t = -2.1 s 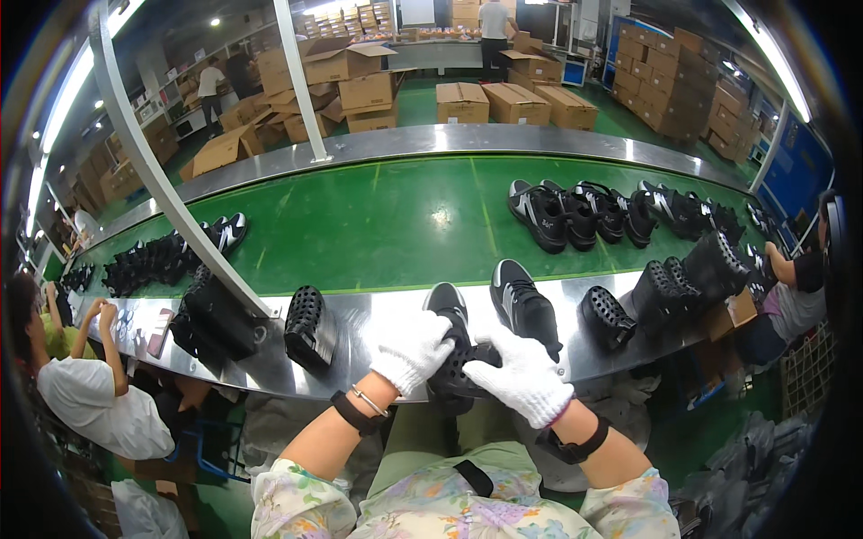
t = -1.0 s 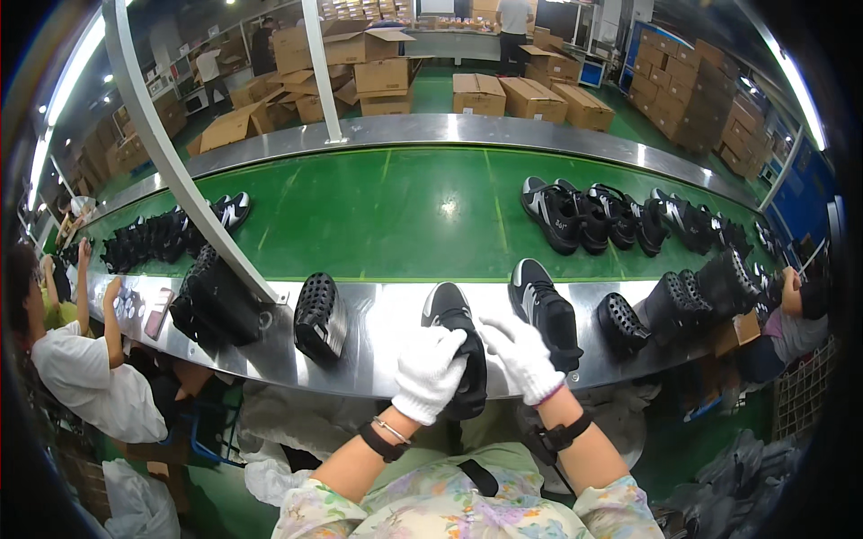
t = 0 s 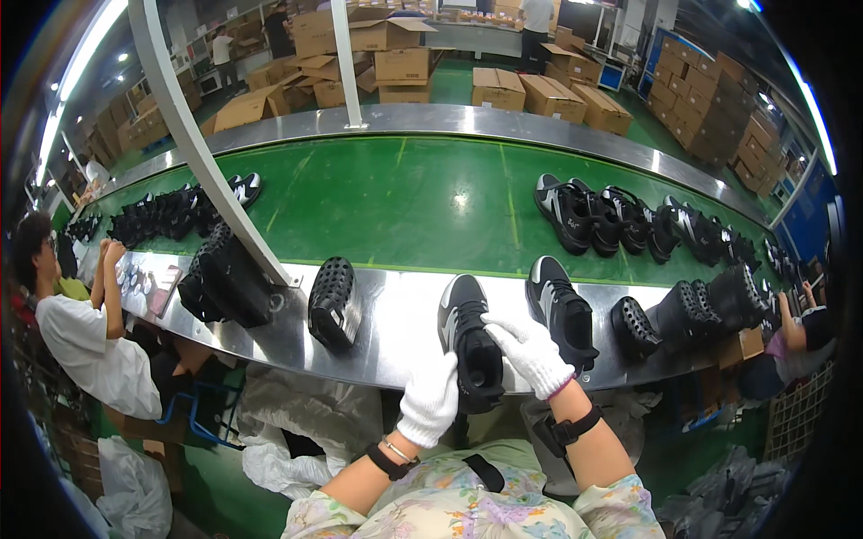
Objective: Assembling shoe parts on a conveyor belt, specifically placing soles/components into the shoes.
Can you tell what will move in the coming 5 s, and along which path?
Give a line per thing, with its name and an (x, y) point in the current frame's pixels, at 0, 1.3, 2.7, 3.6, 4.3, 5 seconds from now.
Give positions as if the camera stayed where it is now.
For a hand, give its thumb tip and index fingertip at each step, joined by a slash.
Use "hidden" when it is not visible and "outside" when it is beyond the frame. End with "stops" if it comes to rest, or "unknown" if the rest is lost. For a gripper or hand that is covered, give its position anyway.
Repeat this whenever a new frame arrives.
black sneaker with grey toe: (471, 340) (449, 199) stops
black sneaker with grey toe: (561, 313) (486, 190) stops
black sneaker with grey toe: (597, 217) (597, 217) (597, 217) (597, 217) (527, 333) (529, 337)
black perforated insole: (636, 321) (636, 321) (643, 320) (503, 348) (510, 342) (501, 350)
left hand: (450, 372)/(452, 358) (436, 361)/(432, 352) (464, 351)/(461, 335) (511, 336)/(502, 294) (526, 323)/(523, 309) (519, 310)/(519, 306)
right hand: (491, 331)/(486, 319) (487, 212)/(489, 194) (661, 339)/(662, 324) (533, 414)/(535, 384) (543, 310)/(539, 302) (548, 309)/(537, 315)

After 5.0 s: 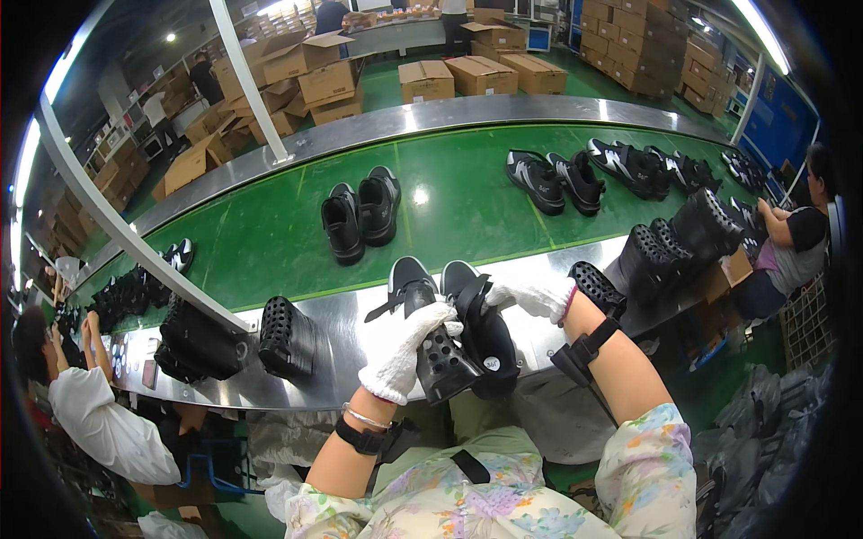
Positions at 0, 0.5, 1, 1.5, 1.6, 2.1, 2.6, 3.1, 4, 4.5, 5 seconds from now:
black sneaker with grey toe: (479, 327) (487, 301) (481, 315) (483, 311) (481, 311) (486, 309) (480, 308) (510, 284) (465, 296) (473, 311) (479, 312)
black perforated insole: (438, 350) (445, 353) (592, 290) stops
black perforated insole: hidden hidden (675, 243) (675, 243) (675, 243) (672, 240) (678, 231) (516, 321) (577, 326) (544, 358) (501, 324)
left hand: (442, 308)/(446, 303) (435, 335)/(419, 286) (507, 379)/(504, 364) (497, 377)/(502, 362) (496, 377)/(500, 364) (505, 376)/(504, 364) (503, 377)/(501, 362) (498, 311)/(472, 268) (496, 316)/(489, 304) (471, 306)/(465, 305) (488, 301)/(478, 300)
right hand: (489, 295)/(480, 303) (462, 412)/(482, 330) (588, 317)/(609, 285) (690, 272)/(695, 251) (678, 272)/(682, 244) (677, 273)/(676, 247) (686, 262)/(682, 249) (541, 366)/(529, 338) (586, 351)/(592, 324) (558, 375)/(559, 342) (503, 336)/(512, 307)

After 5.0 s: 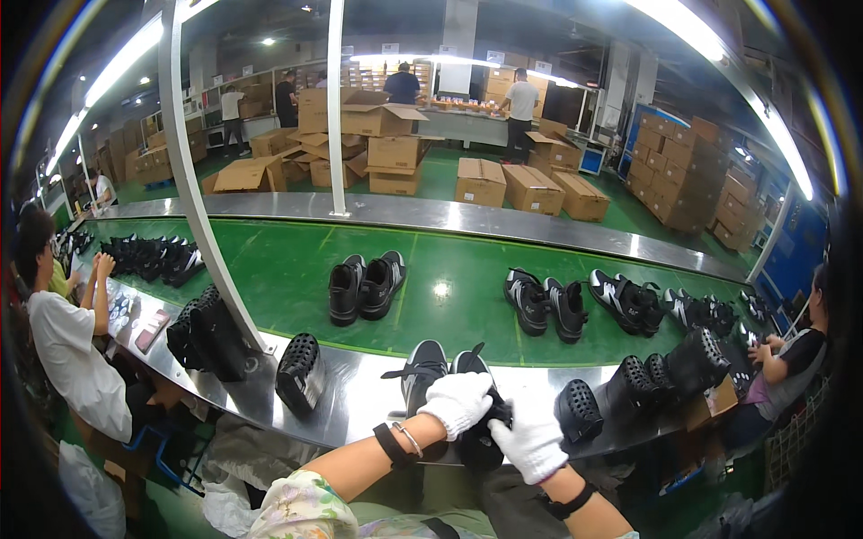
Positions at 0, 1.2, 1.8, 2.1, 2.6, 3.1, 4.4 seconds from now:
black sneaker with grey toe: (425, 380) (425, 380) (425, 380) (425, 380) (425, 380) (408, 403) (409, 404)
black sneaker with grey toe: (477, 402) (463, 406) (467, 412) (461, 411) (469, 397) (434, 388) (434, 388)
black perforated insole: hidden hidden hidden hidden (197, 309) (197, 309) (178, 298)
left hand: (488, 394)/(479, 391) (449, 412)/(453, 401) (435, 417)/(442, 402) (436, 414)/(440, 400) (367, 404)/(366, 386) (315, 398)/(296, 360) (175, 342)/(175, 322)
right hand: (493, 425)/(508, 402) (495, 410)/(496, 397) (485, 426)/(479, 425) (480, 433)/(473, 436) (506, 400)/(505, 381) (403, 416)/(396, 396) (411, 416)/(407, 398)

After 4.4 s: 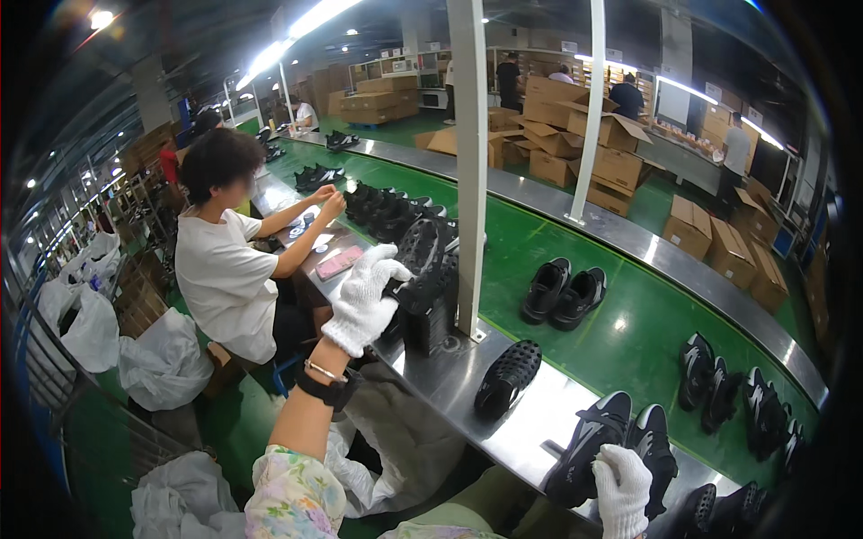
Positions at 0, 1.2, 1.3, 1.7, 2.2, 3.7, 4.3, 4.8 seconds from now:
black sneaker with grey toe: (589, 447) (607, 458) (622, 461) (609, 438) (616, 442) (593, 434) (582, 456) (594, 447)
black perforated insole: (417, 256) (602, 463) (617, 465) (601, 445) hidden hidden hidden hidden
left hand: (389, 296)/(400, 278) (603, 420)/(591, 389) (618, 429)/(617, 406) (592, 456)/(599, 441) (624, 444)/(619, 430) (635, 452)/(629, 451) (629, 463)/(623, 454) (589, 473)/(601, 448)
right hand: (597, 466)/(604, 448) (599, 484)/(634, 453) (637, 482)/(659, 457) (671, 485)/(678, 474) (655, 485)/(659, 478) (613, 461)/(634, 436) (603, 467)/(617, 444) (615, 461)/(616, 448)

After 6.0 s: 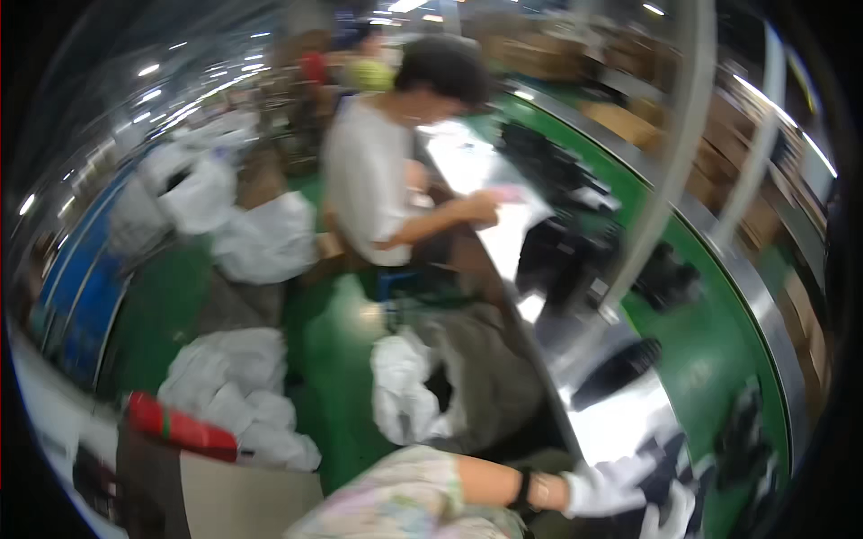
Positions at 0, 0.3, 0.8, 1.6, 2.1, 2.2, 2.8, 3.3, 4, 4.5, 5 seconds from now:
black sneaker with grey toe: (650, 474) (651, 462) (662, 459) (691, 411) (688, 331) stops
black sneaker with grey toe: (696, 492) (696, 492) (696, 492) (715, 427) (706, 353) stops
black sneaker with grey toe: (740, 422) (740, 422) (740, 422) (740, 422) (740, 422) (740, 422) (722, 403) (655, 453) (649, 470) (656, 468) (660, 462)
black sneaker with grey toe: (746, 458) (746, 458) (746, 458) (746, 458) (746, 458) (746, 458) (747, 418) (723, 443) (680, 480) (691, 479) hidden
left hand: (632, 486)/(645, 461) (651, 476)/(652, 468) (654, 470)/(662, 454) (608, 454)/(621, 437) (598, 466)/(610, 456) (604, 470)/(611, 462) (592, 482)/(591, 478) (643, 482)/(642, 466) (671, 522)/(672, 514) (681, 509)/(691, 496) (674, 508)/(689, 492)
right hand: (655, 500)/(672, 483) (661, 479)/(665, 474) outside/(672, 525) (658, 451)/(672, 439) (730, 406)/(747, 387) (736, 439)/(757, 418) (719, 425)/(725, 421) (632, 520)/(651, 501) (669, 514)/(692, 504) (695, 493)/(713, 484) (677, 511)/(685, 497)

